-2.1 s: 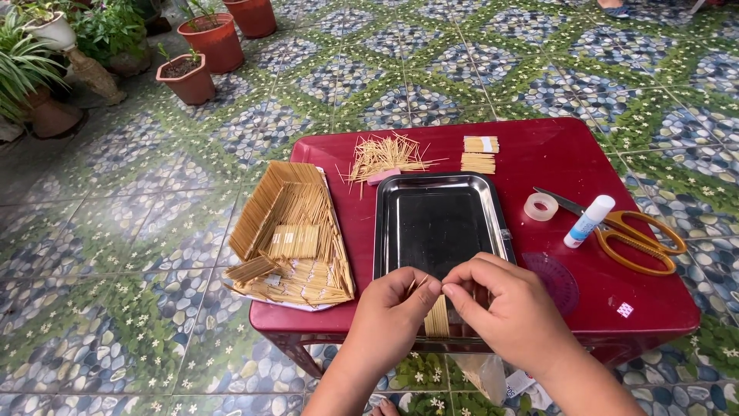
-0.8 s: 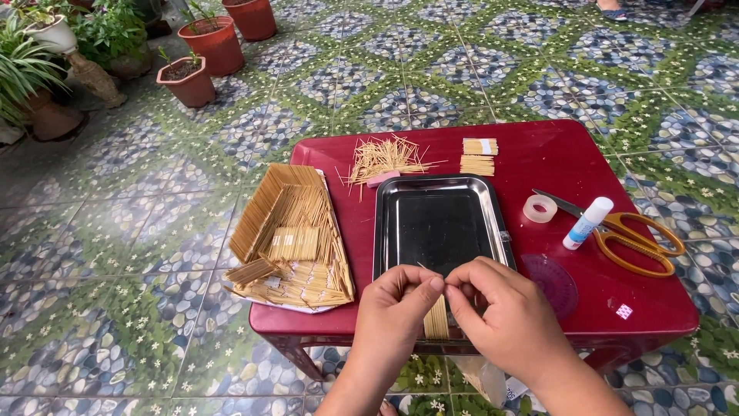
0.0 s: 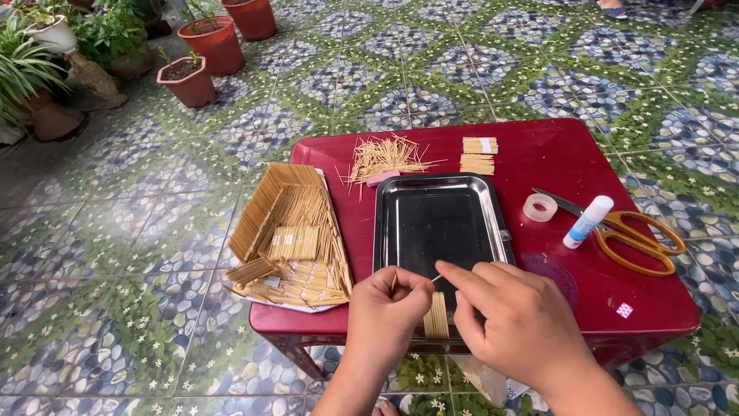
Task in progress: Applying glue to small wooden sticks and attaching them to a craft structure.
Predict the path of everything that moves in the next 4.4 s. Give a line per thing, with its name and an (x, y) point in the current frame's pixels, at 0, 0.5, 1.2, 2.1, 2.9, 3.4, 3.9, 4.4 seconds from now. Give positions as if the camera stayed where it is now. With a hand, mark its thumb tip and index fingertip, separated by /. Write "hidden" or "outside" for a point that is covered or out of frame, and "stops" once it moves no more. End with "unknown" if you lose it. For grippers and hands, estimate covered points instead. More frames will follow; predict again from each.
thin wooden stick: (432, 281) (436, 281) (425, 281) (447, 292) (450, 285) (445, 286) (450, 292) (447, 299)
thin wooden stick: (394, 284) (397, 285) (402, 287) hidden hidden (410, 293) (414, 296) (417, 299)
left hand: (430, 286)/(427, 297) (437, 290)/(435, 301) (439, 294)/(433, 302) (450, 296)/(442, 312) (437, 298)/(437, 305) (445, 300)/(441, 310) (442, 310)/(442, 316) (448, 309)/(442, 322)
right hand: (465, 291)/(439, 264) (463, 300)/(428, 278) (464, 297)/(435, 272) (447, 286)/(448, 301) (461, 276)/(459, 285) (445, 292)/(441, 301) (453, 279)/(450, 288) (446, 291)/(443, 301)

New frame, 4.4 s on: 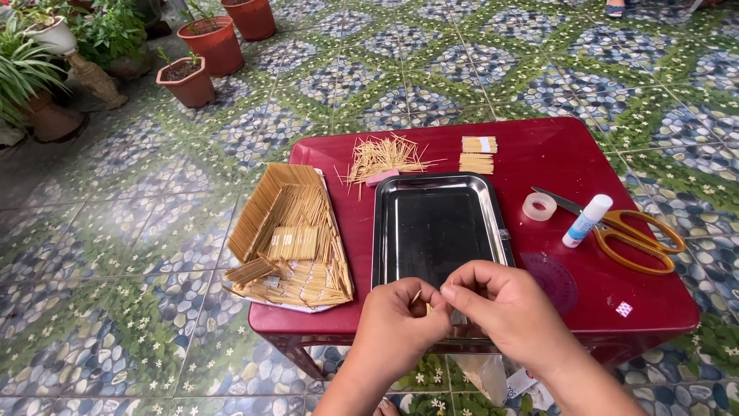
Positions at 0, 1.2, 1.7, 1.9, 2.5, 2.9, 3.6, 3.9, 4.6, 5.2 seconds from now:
thin wooden stick: (446, 298) (464, 280) (454, 290) (455, 291) (458, 305) (454, 314) (455, 312) (452, 312) stops
left hand: (446, 308)/(441, 321) (426, 269)/(420, 298) (447, 293)/(442, 306) (451, 297)/(443, 313) (439, 302)/(439, 308) (432, 308)/(430, 311) (434, 314)/(427, 315) (431, 327)/(436, 313) (428, 343)/(444, 333) (432, 344)/(441, 337)
right hand: (445, 290)/(442, 300) (476, 256)/(468, 267) (460, 276)/(457, 281) (459, 283)/(456, 275) (458, 290)/(460, 297) (452, 299)/(455, 302) (455, 306)/(450, 294) (453, 305)/(447, 291) (452, 304)/(444, 292) (448, 304)/(438, 288)

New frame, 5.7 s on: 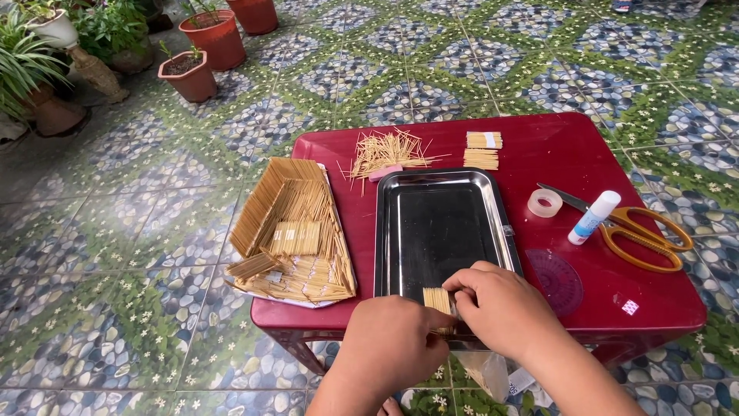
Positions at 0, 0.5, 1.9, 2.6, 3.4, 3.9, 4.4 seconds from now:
left hand: (431, 341)/(447, 336) (431, 341)/(447, 335) (437, 342)/(436, 344) (430, 340)/(432, 347) (435, 340)/(436, 346) (438, 344)/(431, 348) (440, 343)/(433, 352)
right hand: (465, 291)/(448, 294) (466, 291)/(450, 295) (467, 303)/(457, 313) (463, 304)/(465, 320) (469, 302)/(453, 311) (461, 313)/(465, 320) (458, 315)/(466, 325)

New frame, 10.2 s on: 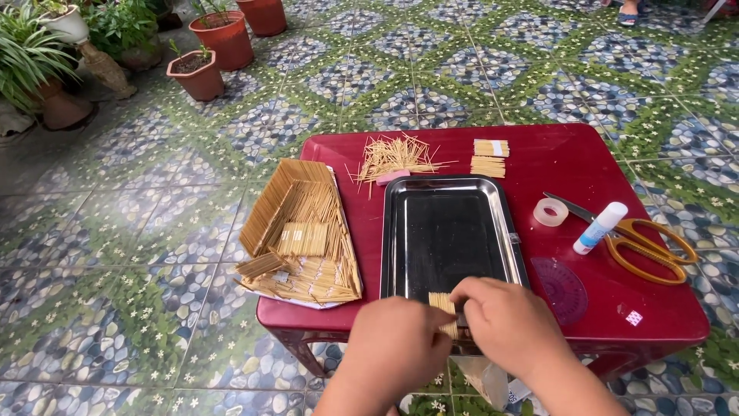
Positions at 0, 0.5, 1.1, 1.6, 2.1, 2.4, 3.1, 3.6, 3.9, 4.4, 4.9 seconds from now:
thin wooden stick: hidden hidden (431, 305) (449, 304) (458, 298) (468, 299) (458, 307) (463, 308) (458, 296) (452, 287) (446, 296)
left hand: (435, 337)/(435, 344) (404, 288)/(422, 278) (433, 304)/(468, 299) (443, 305)/(465, 308) (465, 305)/(469, 303) (454, 298)/(461, 298) (440, 299)/(452, 301) (450, 297)/(452, 302) (452, 301)/(449, 309) (436, 304)/(436, 309) (438, 292)/(434, 298)
right hand: (475, 297)/(452, 303) (500, 271)/(478, 268) (456, 292)/(445, 275) (460, 287)/(458, 297) (464, 284)/(459, 288) (470, 283)/(468, 293) (462, 303)/(460, 297) (465, 298)/(465, 296) (463, 288)/(465, 288) (476, 287)/(459, 254) (462, 303)/(458, 301)

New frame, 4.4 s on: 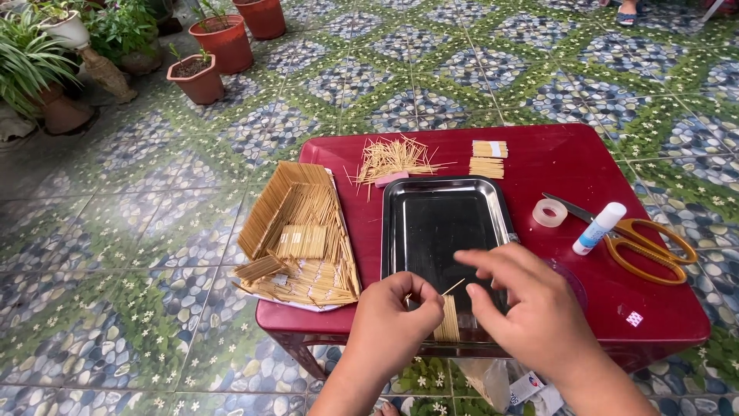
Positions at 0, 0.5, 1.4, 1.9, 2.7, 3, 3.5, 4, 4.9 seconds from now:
thin wooden stick: (450, 289) (444, 298) (446, 295) (446, 304) (451, 297) (458, 291) (464, 277) (454, 281) (469, 304)
left hand: (434, 306)/(434, 311) (436, 293)/(432, 300) (439, 296)/(435, 303) (436, 299)/(433, 309) (452, 302)/(448, 313) (451, 298)/(445, 310) (430, 283)/(431, 297) (445, 292)/(443, 305) (441, 295)/(443, 303)
right hand: (474, 288)/(457, 256) (460, 305)/(456, 303) (462, 303)/(442, 275) (462, 306)/(431, 277) (456, 294)/(456, 307) (460, 293)/(451, 282) (487, 265)/(483, 279) (478, 273)/(472, 279) (474, 294)/(471, 297)

